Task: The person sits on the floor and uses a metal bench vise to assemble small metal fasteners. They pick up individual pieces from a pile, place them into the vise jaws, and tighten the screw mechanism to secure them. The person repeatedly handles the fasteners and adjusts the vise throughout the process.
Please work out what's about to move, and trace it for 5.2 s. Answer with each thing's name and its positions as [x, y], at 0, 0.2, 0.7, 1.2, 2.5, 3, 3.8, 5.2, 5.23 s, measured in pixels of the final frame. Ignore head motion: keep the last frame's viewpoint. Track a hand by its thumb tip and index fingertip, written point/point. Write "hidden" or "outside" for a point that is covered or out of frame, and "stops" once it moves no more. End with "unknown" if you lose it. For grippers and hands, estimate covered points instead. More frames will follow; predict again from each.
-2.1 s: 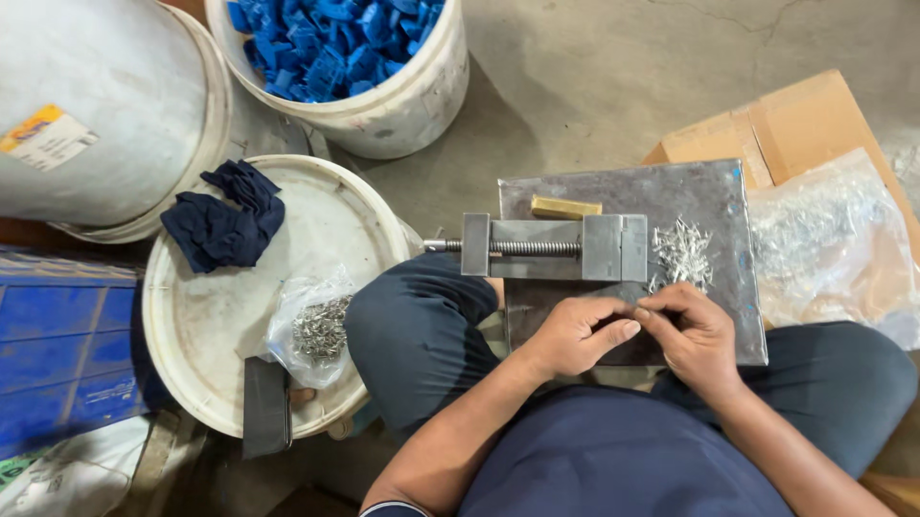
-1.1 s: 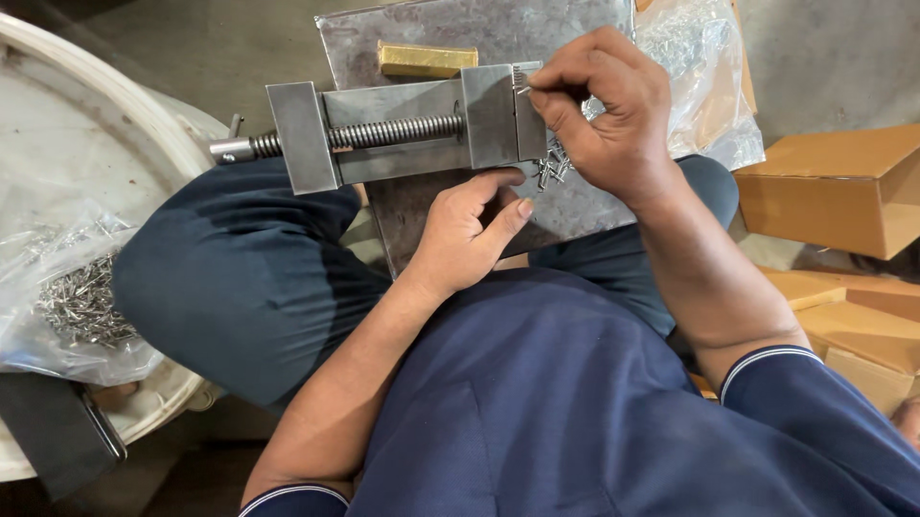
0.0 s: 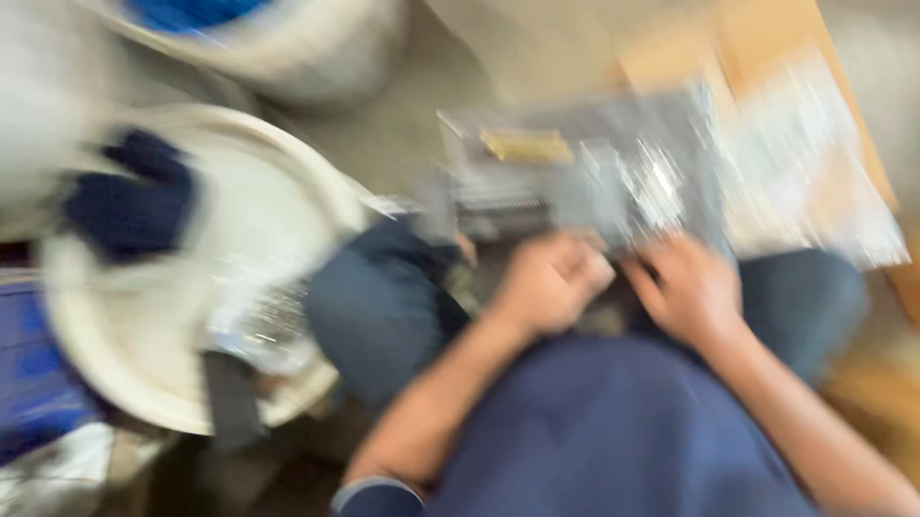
small bent metal pin: hidden hidden [612, 236] [618, 213] hidden hidden hidden hidden hidden
small bent metal pin: hidden hidden hidden hidden hidden [619, 267] [605, 191] [600, 173] [599, 173]
left hand: [603, 265]/[599, 247] [610, 253]/[608, 230] [610, 265]/[602, 264] [600, 265]/[598, 259] [598, 269]/[596, 252] [606, 275]/[607, 248] [603, 264]/[602, 254] unknown
right hand: [625, 264]/[630, 253] [628, 250]/[633, 240] [619, 243]/[615, 247] [621, 222]/[627, 215] [621, 263]/[622, 255] [630, 262]/[627, 259] [620, 193]/[629, 192] [609, 171]/[614, 169] [608, 171]/[614, 169]

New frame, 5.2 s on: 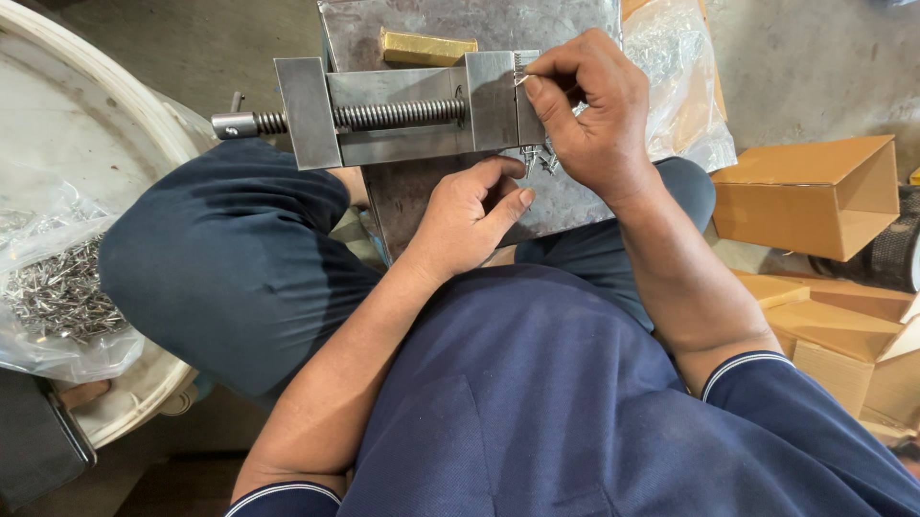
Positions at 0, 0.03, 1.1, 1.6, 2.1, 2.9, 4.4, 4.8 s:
small bent metal pin: hidden hidden hidden hidden hidden [547, 183] [529, 90] [521, 87]
right hand: [532, 77]/[539, 74] [532, 76]/[539, 74] [565, 186]/[570, 176] [534, 175]/[541, 164] [574, 173]/[577, 165] [559, 192]/[562, 182] [539, 92]/[549, 87] [541, 92]/[541, 80]

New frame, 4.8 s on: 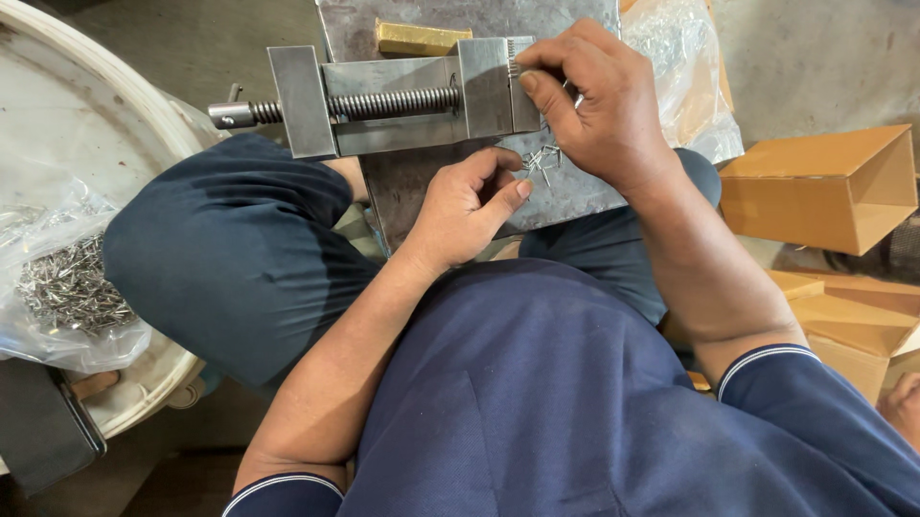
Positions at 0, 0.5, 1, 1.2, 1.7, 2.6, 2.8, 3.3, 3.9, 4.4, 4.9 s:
small bent metal pin: hidden hidden hidden [546, 179] [513, 186] [516, 77] [511, 81] hidden hidden hidden hidden
left hand: [526, 187]/[520, 171] [514, 187]/[510, 172] [519, 188]/[512, 172] [517, 191]/[510, 178] [512, 199]/[512, 193] [527, 191]/[521, 166] [527, 190]/[521, 163] [507, 178]/[503, 160] [513, 185]/[507, 163] [519, 187]/[514, 162] [522, 185]/[518, 167]
right hand: [535, 78]/[535, 66] [564, 178]/[566, 167] [545, 183]/[550, 170] [543, 186]/[553, 175] [525, 191]/[532, 181] [529, 76]/[535, 70] [528, 81]/[529, 72] [546, 177]/[549, 166] [529, 172]/[531, 161] [546, 157]/[540, 152] [537, 172]/[532, 161]

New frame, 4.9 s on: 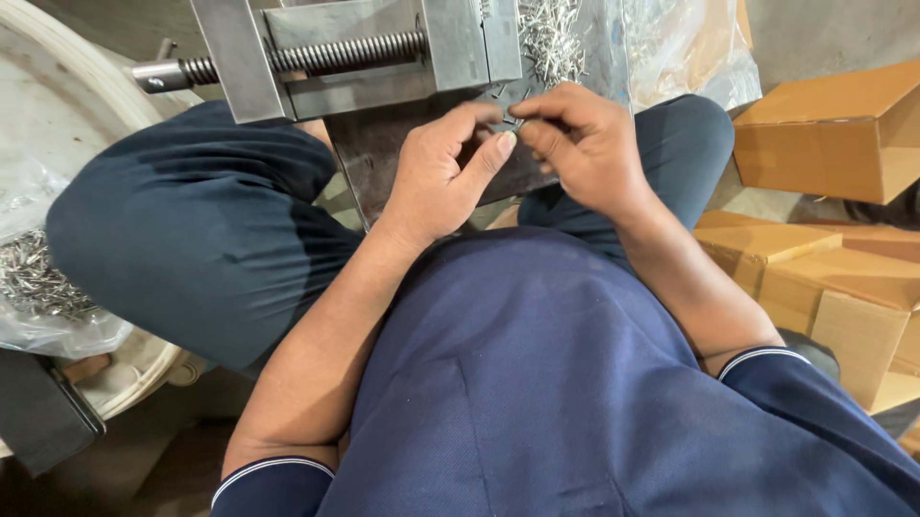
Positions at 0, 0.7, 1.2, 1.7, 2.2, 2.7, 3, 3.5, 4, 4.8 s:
small bent metal pin: [513, 122] [498, 122] [506, 134] [496, 23] [486, 14] [484, 18] [482, 16] hidden hidden hidden
left hand: [509, 140]/[504, 119] [509, 142]/[495, 153] [493, 133]/[498, 148] [489, 132]/[488, 132] [493, 133]/[491, 130] [492, 136]/[489, 131] [492, 135]/[489, 133] [481, 134]/[484, 127] stops
right hand: [527, 125]/[521, 112] [514, 137]/[505, 120] [518, 139]/[519, 128] [514, 29]/[519, 15] [499, 15]/[504, 3] [501, 22]/[504, 12] [506, 28]/[502, 10] [549, 119]/[550, 107] [536, 121]/[539, 114] [572, 112]/[571, 104]

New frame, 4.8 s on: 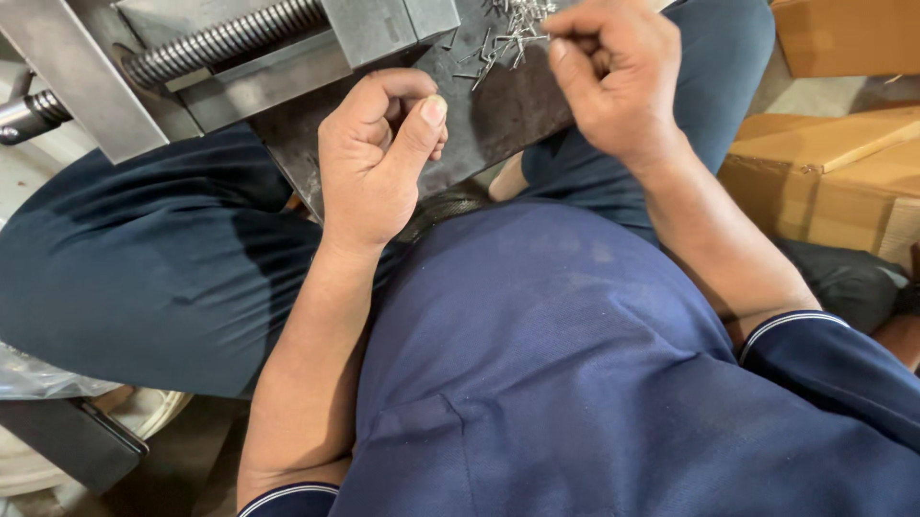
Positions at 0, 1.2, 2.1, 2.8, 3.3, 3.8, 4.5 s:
small bent metal pin: hidden [472, 98] outside hidden hidden hidden hidden
small bent metal pin: hidden hidden hidden hidden [486, 70] [472, 74] [475, 96]
left hand: [437, 106]/[438, 98] [477, 119]/[474, 117] [480, 116]/[468, 85] [454, 110]/[447, 87] [453, 111]/[446, 86] [467, 116]/[456, 84] [464, 103]/[466, 106]
right hand: [556, 43]/[552, 34] [487, 99]/[480, 86] outside [528, 71]/[529, 59] [501, 76]/[503, 62] [489, 81]/[495, 72] [484, 93]/[494, 76]

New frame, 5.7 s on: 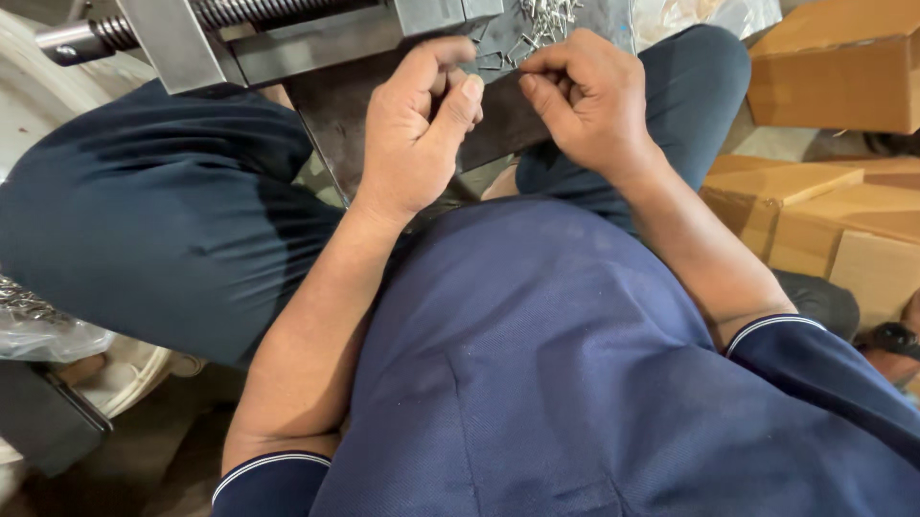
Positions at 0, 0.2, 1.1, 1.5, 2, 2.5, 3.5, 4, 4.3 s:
small bent metal pin: hidden hidden hidden [496, 96] [500, 98] [504, 100] outside hidden hidden
left hand: [474, 86]/[473, 57] [471, 85]/[469, 53] [479, 85]/[470, 60] [481, 90]/[473, 68] [478, 91]/[471, 69] [498, 95]/[484, 107] [445, 60]/[460, 76] [451, 64]/[459, 71] [453, 71]/[457, 75]
right hand: [526, 72]/[530, 61] [513, 81]/[516, 69] [505, 96]/[514, 87] [525, 85]/[528, 77] [518, 106]/[497, 80] [508, 103]/[528, 52] outside outside [510, 41]/[509, 28]

